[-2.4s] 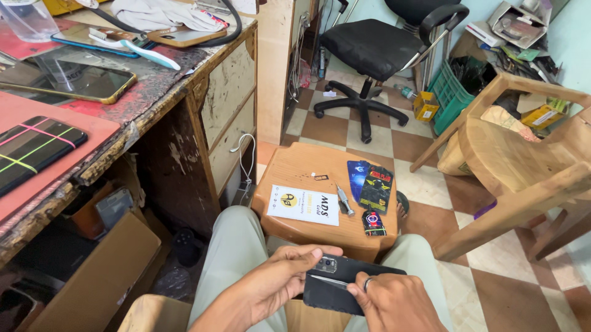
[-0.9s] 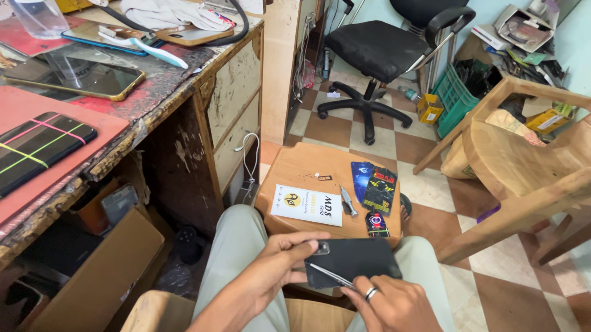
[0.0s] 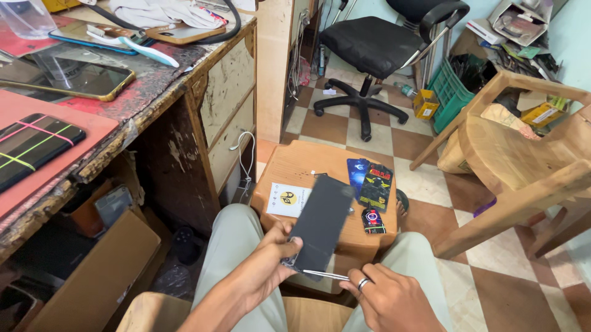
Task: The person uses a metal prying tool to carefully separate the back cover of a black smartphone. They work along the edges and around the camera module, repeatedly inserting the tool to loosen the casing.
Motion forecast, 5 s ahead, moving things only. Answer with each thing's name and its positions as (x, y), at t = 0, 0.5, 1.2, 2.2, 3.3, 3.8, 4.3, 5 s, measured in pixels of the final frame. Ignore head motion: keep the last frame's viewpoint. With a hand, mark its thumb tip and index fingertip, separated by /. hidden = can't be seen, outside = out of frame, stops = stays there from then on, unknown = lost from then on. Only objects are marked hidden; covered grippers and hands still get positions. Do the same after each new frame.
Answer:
black smartphone: (319, 225) (316, 231) (274, 203) (273, 204) (278, 208) stops
metal tweezers prying tool: (334, 277) (333, 283) (341, 271) (337, 261) (343, 268) (341, 268) stops
left hand: (297, 240)/(295, 234) (314, 257)/(320, 252) (289, 217)/(293, 204) (291, 219)/(291, 204) (300, 224)/(293, 211) stops
right hand: (346, 286)/(356, 282) (362, 293)/(354, 279) (340, 281)/(349, 284) (345, 271)/(341, 284) (345, 280)/(346, 277) (339, 284)/(345, 283) (343, 274)/(336, 285) (347, 276)/(338, 269)

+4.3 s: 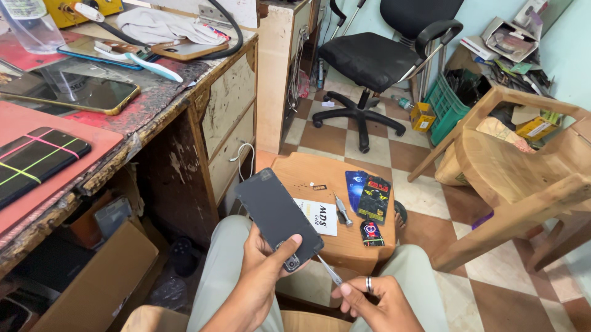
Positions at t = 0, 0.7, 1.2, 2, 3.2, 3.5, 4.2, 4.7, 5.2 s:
left hand: (298, 235)/(288, 219) (297, 236)/(288, 222) (296, 236)/(286, 218) (299, 241)/(286, 219) (310, 251)/(299, 227) (312, 253)/(300, 227) (311, 249)/(299, 228) (311, 250)/(299, 229) (314, 252)/(300, 222)
right hand: (343, 287)/(335, 297) (346, 288)/(337, 281) (340, 292)/(341, 285) (344, 289)/(335, 280) (348, 287)/(339, 285) (354, 282)/(349, 302) (347, 291)/(345, 274) (352, 286)/(343, 269) (357, 280)/(350, 294)

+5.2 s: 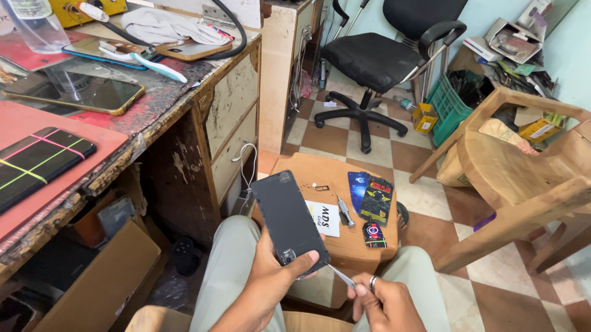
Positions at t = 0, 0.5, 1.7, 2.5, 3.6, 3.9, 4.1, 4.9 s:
metal tweezers prying tool: (349, 281) (348, 283) (351, 290) (347, 287) (352, 284) (356, 292) (354, 289) (346, 286)
left hand: (316, 253)/(302, 223) (315, 256)/(296, 213) (315, 257)/(295, 212) (316, 256)/(295, 215) (317, 260)/(295, 209) (318, 261)/(299, 213) (319, 259)/(301, 215) (318, 256)/(299, 220)
right hand: (359, 281)/(352, 295) (349, 288)/(347, 282) (347, 296)/(347, 279) (348, 295)/(352, 296) (355, 293)/(354, 277) (349, 297)/(352, 283) (349, 295)/(356, 285) (348, 294)/(345, 284)

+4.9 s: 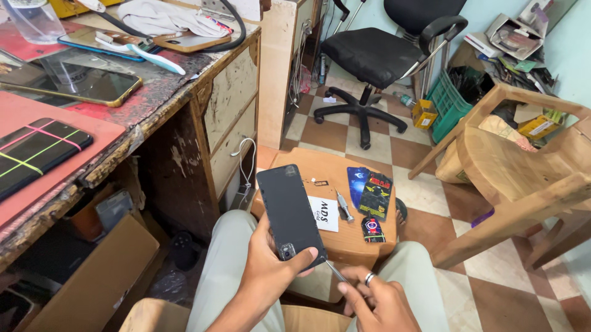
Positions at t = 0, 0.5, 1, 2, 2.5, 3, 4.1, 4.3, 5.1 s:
metal tweezers prying tool: (344, 280) (344, 280) (357, 273) (353, 276) (354, 279) (348, 278) (352, 282) (348, 285) (347, 284)
left hand: (316, 251)/(297, 214) (314, 255)/(294, 209) (321, 259)/(305, 220) (317, 257)/(301, 218) (316, 254)/(301, 219) (317, 256)/(300, 227) (315, 264)/(300, 229) (316, 265)/(301, 232) (314, 260)/(302, 231)
right hand: (345, 288)/(343, 278) (347, 292)/(353, 275) (370, 280)/(357, 263) (358, 286)/(359, 269) (352, 288)/(357, 280) (353, 288)/(356, 276) (358, 290)/(357, 269) (355, 289)/(361, 289) (349, 293)/(347, 279)

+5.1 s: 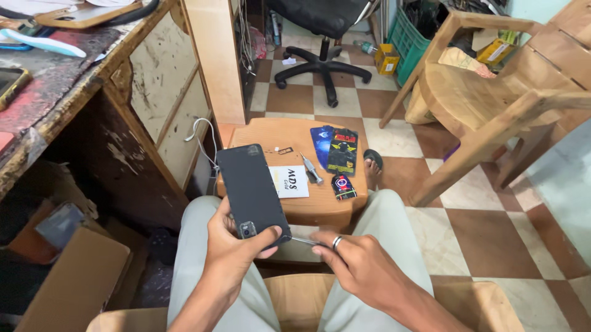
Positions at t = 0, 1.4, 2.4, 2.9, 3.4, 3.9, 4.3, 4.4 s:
black smartphone: (253, 196) (256, 195) (249, 195) (274, 179) (302, 190) (310, 190) stops
metal tweezers prying tool: (316, 243) (319, 255) (346, 228) (330, 227) (328, 236) (329, 232) stops
left hand: (277, 227)/(261, 201) (281, 229)/(264, 200) (265, 216)/(255, 202) (282, 212)/(278, 189) (308, 239)/(307, 209) (309, 238)/(312, 217) (316, 239)/(315, 217) (314, 240)/(316, 220)
right hand: (319, 252)/(315, 239) (311, 262)/(310, 254) (339, 218)/(324, 221) (334, 232)/(315, 223) (322, 240)/(318, 229) (325, 238)/(323, 232) (322, 240)/(325, 235) (321, 241)/(326, 237)

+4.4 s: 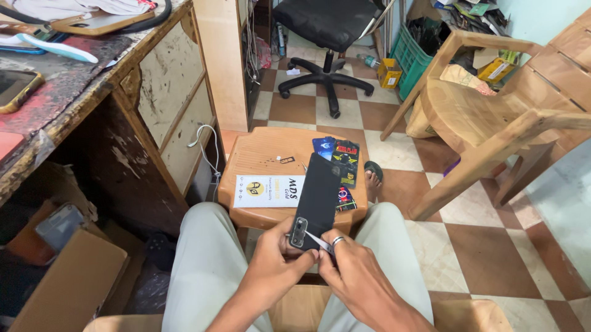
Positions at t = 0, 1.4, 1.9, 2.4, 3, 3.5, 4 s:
black smartphone: (316, 203) (314, 203) (301, 192) (314, 198) (320, 198) (316, 198) (321, 196)
metal tweezers prying tool: (325, 245) (322, 242) (324, 254) (325, 258) (325, 258) (330, 251) hidden
left hand: (315, 253)/(317, 233) (308, 252)/(313, 242) (303, 240)/(306, 226) (308, 240)/(317, 232) (313, 252)/(317, 249) (310, 245)/(317, 240) (308, 247)/(308, 244)
right hand: (321, 254)/(327, 250) (317, 250)/(321, 248) (319, 259)/(313, 227) (327, 260)/(324, 245) (325, 260)/(329, 243) (327, 248)/(327, 246) (322, 242)/(325, 247)

